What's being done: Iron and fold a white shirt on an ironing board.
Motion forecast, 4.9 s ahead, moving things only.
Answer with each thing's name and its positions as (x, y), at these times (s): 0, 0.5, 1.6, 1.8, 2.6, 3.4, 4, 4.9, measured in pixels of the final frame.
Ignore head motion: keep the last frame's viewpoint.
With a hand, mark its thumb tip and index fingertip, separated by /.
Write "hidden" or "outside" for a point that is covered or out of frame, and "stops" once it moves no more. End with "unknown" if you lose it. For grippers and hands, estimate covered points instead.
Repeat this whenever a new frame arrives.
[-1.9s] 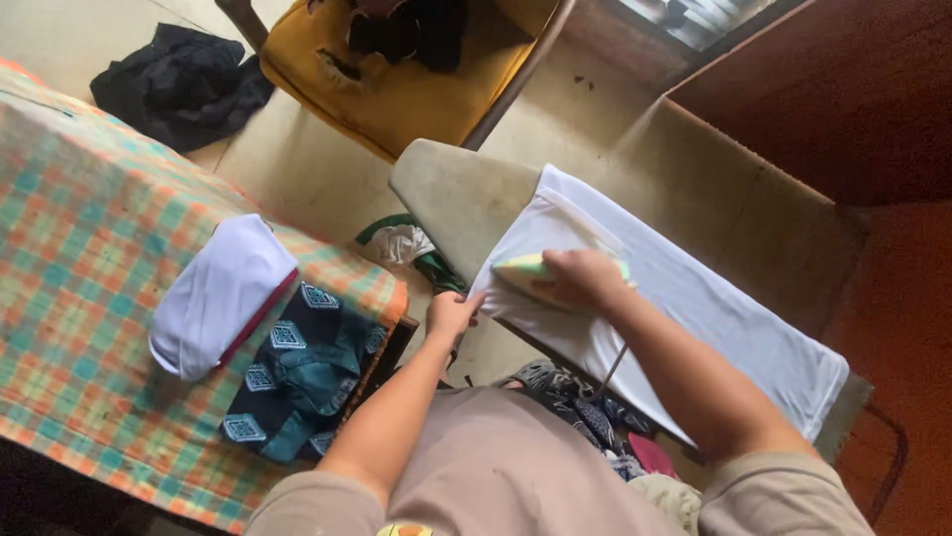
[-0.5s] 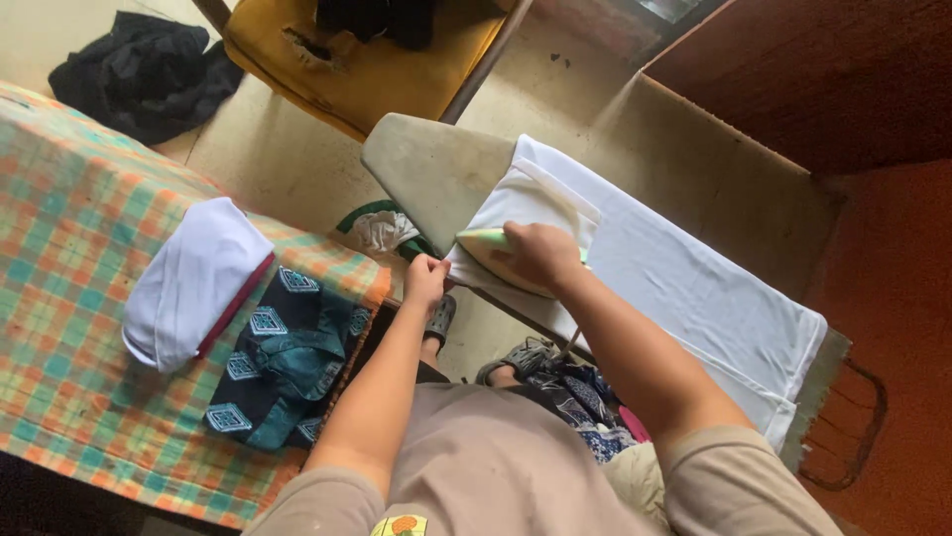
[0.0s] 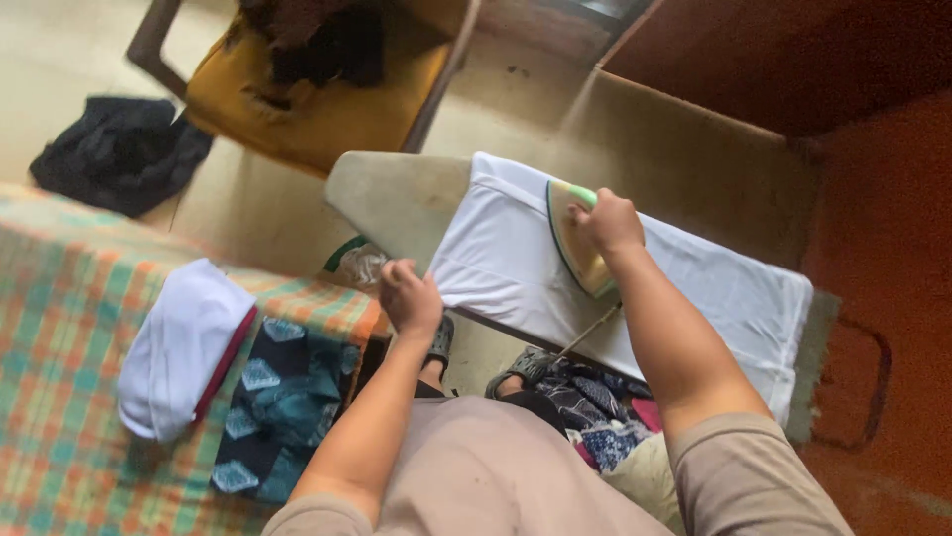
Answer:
yellow and green iron: (582, 235) (805, 324) (918, 405) (945, 436) (918, 416) (906, 381) stops
white shirt: (625, 290) (625, 290) (625, 290) (625, 290) (625, 290) (582, 278) (601, 288) (653, 289)
left hand: (441, 275)/(425, 267) (566, 279)/(566, 233) (729, 377)/(757, 351) (728, 376)/(758, 354) (743, 395)/(771, 360) (410, 266)/(388, 277) (420, 273)/(412, 275) (411, 227)/(407, 215)
right hand: (571, 207)/(598, 206) (763, 294)/(782, 306) (823, 373)/(838, 388) (846, 394)/(860, 414) (863, 377)/(876, 393) (787, 403)/(818, 415) (735, 388)/(755, 402) (872, 411)/(870, 404)

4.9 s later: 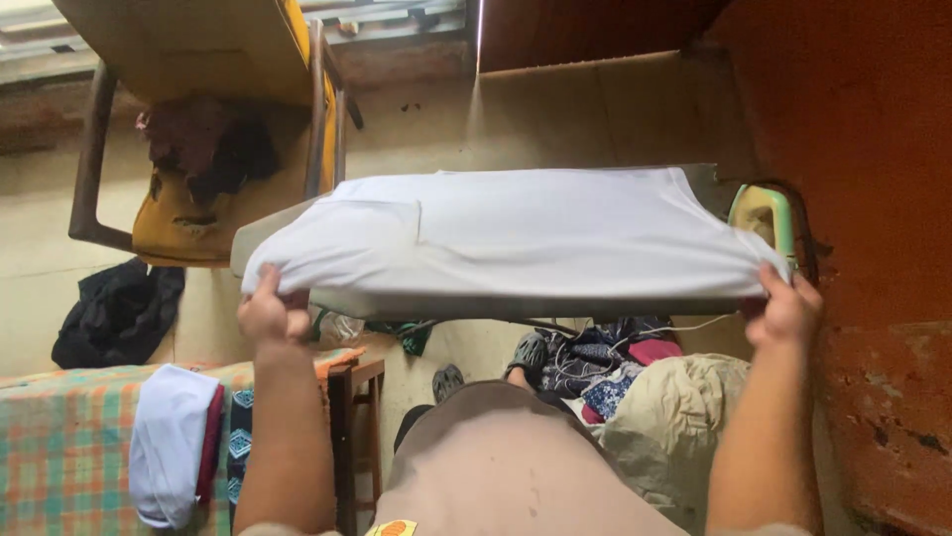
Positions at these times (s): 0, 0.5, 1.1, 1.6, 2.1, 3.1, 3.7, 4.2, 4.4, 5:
white shirt: (513, 238) (507, 272) (511, 272) (507, 272) (509, 156) (507, 233) (512, 226) (526, 235) (527, 235) (520, 218)
left hand: (271, 266)/(271, 259) (314, 362)/(312, 358) (337, 366)/(338, 365) (312, 342)/(318, 328) (258, 129)/(275, 120) (327, 296)/(325, 290) (325, 297)/(310, 296) (372, 221)/(358, 193) (377, 220)/(376, 198) (360, 268)/(368, 263)
right hand: (763, 265)/(763, 259) (697, 352)/(698, 349) (688, 360)/(687, 357) (714, 344)/(709, 337) (758, 131)/(739, 115) (687, 286)/(686, 279) (689, 284)/(711, 276) (413, 226)/(426, 197) (419, 224)/(432, 198) (432, 269)/(423, 263)

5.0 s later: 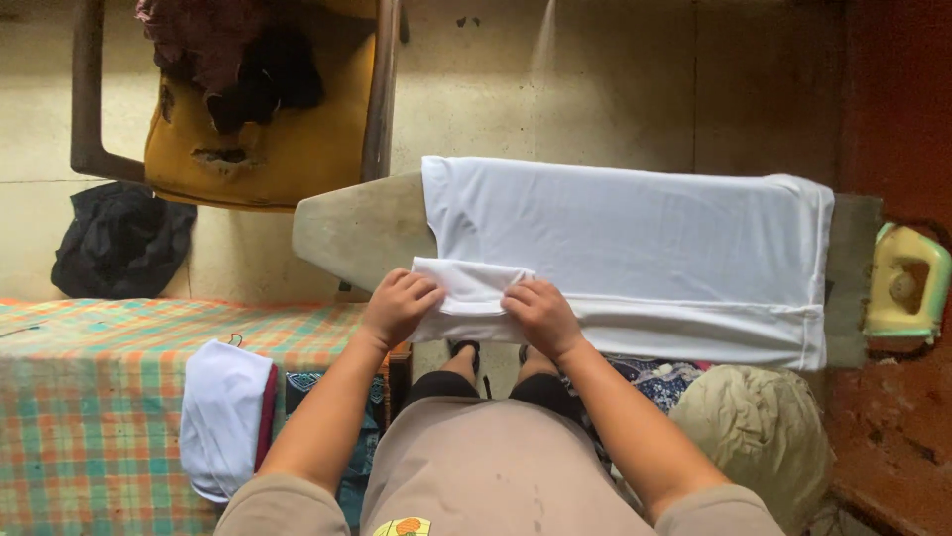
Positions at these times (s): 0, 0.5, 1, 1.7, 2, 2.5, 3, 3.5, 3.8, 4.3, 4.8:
white shirt: (625, 261) (614, 265) (607, 259) (607, 280) (612, 253) (593, 263) (618, 282) (609, 282) (614, 284) (601, 274) (565, 273)
left hand: (430, 297)/(440, 292) (468, 300)/(470, 266) (417, 226)/(407, 215) (426, 153)/(408, 167) (403, 92)/(395, 96) (390, 265)/(402, 248) (442, 276)/(426, 247) (411, 306)/(414, 305) (413, 315)/(420, 312) (568, 291)/(579, 286) (715, 278)/(722, 270)
right hand: (513, 307)/(504, 299) (483, 306)/(494, 266) (633, 235)/(650, 213) (750, 202)/(750, 213) (776, 183)/(770, 188) (758, 274)/(748, 263) (481, 256)/(488, 223) (506, 303)/(500, 297) (510, 310)/(504, 306) (728, 279)/(750, 279) (758, 278)/(775, 275)

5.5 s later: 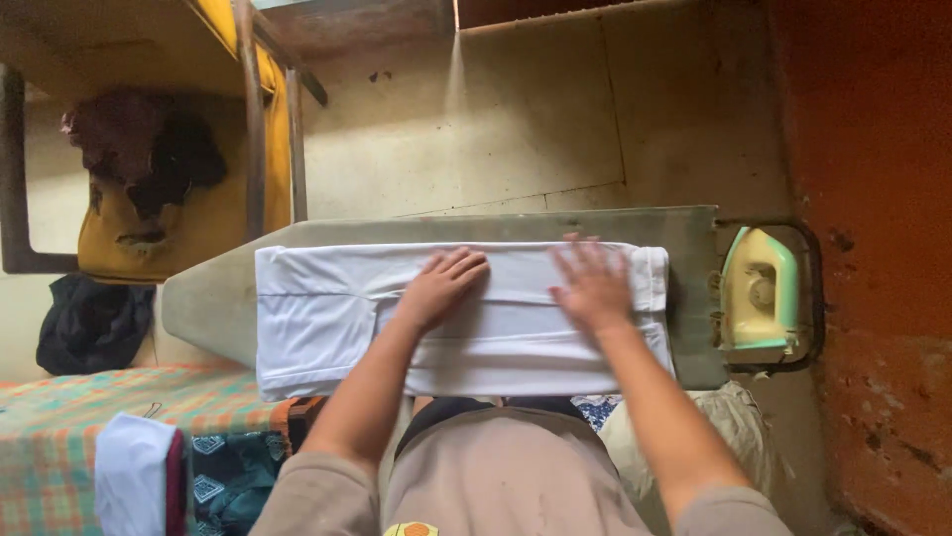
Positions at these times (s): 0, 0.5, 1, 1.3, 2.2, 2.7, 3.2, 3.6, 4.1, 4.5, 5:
white shirt: (461, 320) (461, 320) (451, 324) (452, 329) (490, 313) (482, 305) (473, 301) (453, 310) (445, 307) (472, 309) (461, 320)
left hand: (458, 278)/(470, 260) (352, 315)/(338, 281) (306, 379)/(311, 359) (300, 377)/(315, 361) (324, 261)/(313, 246) (316, 248)/(298, 239) (319, 269)/(317, 245) (289, 297)/(287, 290) (274, 353)/(284, 337) (332, 270)/(332, 252) (371, 275)/(356, 239)
right hand: (556, 286)/(561, 249) (583, 286)/(596, 247) (362, 381)/(346, 364) (376, 374)/(360, 359) (413, 256)/(422, 238) (389, 250)/(408, 232) (383, 274)/(391, 249) (372, 299)/(376, 287) (358, 347)/(356, 329) (389, 263)/(384, 235) (505, 274)/(498, 252)

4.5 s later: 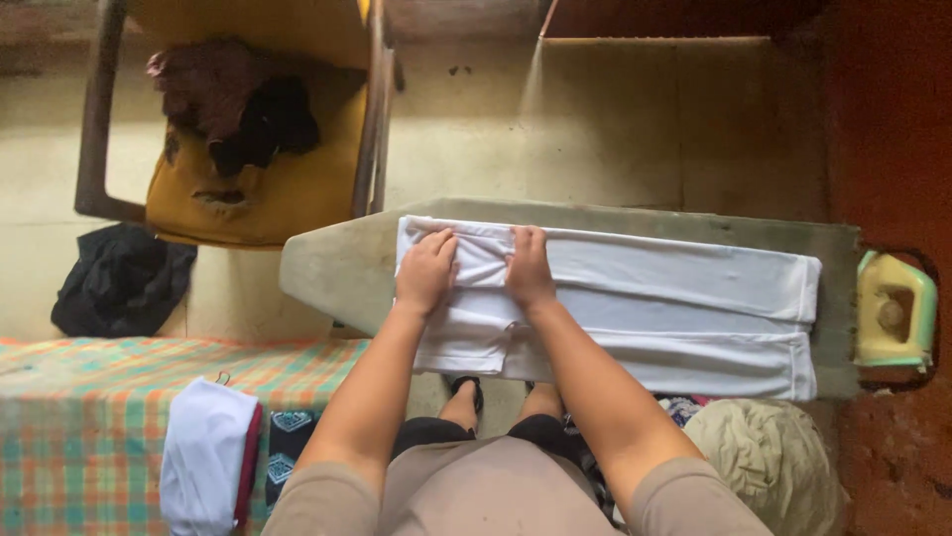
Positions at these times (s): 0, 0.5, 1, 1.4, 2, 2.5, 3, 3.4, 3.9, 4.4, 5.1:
yellow and green iron: (894, 313) (894, 313) (864, 334) (871, 337) (809, 347) (800, 321) (682, 294) (628, 288) (598, 297) (809, 302) (912, 329)
white shirt: (607, 308) (583, 322) stops
left hand: (456, 254)/(457, 236) (490, 264)/(478, 225) (792, 327)/(793, 276) (864, 347)/(887, 308) (726, 303)/(738, 274) (685, 291)/(693, 259) (511, 266)/(494, 228) (495, 277)/(467, 237) (493, 275)/(467, 235) (497, 271)/(470, 231) (648, 365)/(663, 340)
right hand: (510, 253)/(513, 225) (630, 277)/(623, 254) (861, 331)/(910, 325) (881, 354)/(897, 355) (813, 326)/(831, 342) (794, 304)/(819, 304) (656, 295)/(678, 280) (603, 299)/(619, 278) (579, 303)/(597, 285) (810, 272)/(834, 279) (924, 300)/(945, 314)

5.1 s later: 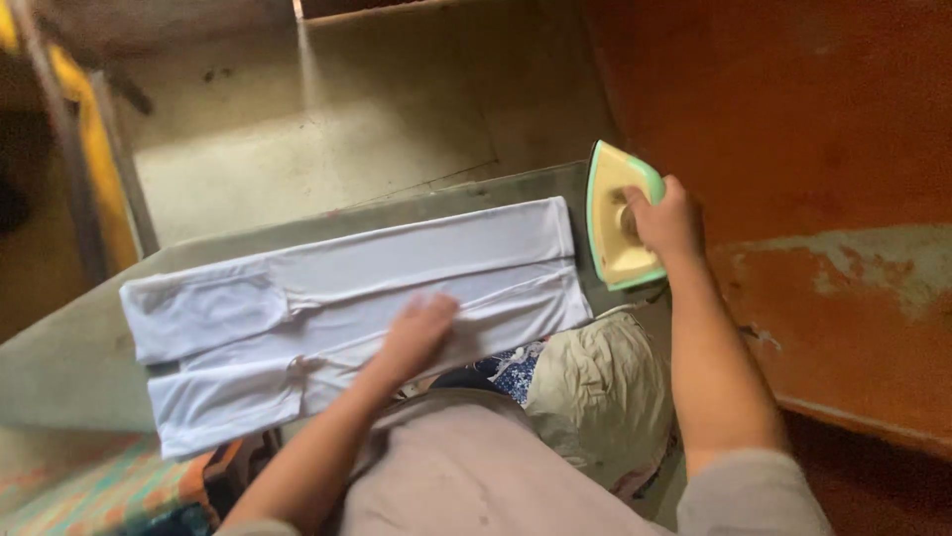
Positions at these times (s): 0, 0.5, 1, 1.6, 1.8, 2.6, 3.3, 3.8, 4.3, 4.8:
yellow and green iron: (625, 217) (607, 291) (314, 316) (211, 306) (207, 324) (318, 291) (584, 232) (624, 232) (622, 220) (652, 212)
white shirt: (360, 319) (360, 319) (360, 319) (360, 319) (360, 319) (360, 319) (360, 319) (360, 319) (360, 291) (431, 254)
left hand: (438, 326)/(445, 298) (477, 329)/(488, 295) (261, 362)/(211, 349) (268, 379)/(188, 370) (265, 383)/(187, 376) (290, 377)/(220, 367) (343, 266)/(294, 232) (535, 264)/(521, 213) (534, 209)/(555, 204) (546, 196)/(556, 200)
right hand: (623, 189)/(647, 195) (602, 275)/(625, 280) (282, 330)/(305, 302) (175, 328)/(187, 299) (170, 347)/(178, 318) (279, 301)/(294, 280) (573, 205)/(602, 201) (632, 198)/(654, 198) (629, 194)/(660, 187) (555, 278)/(575, 278)

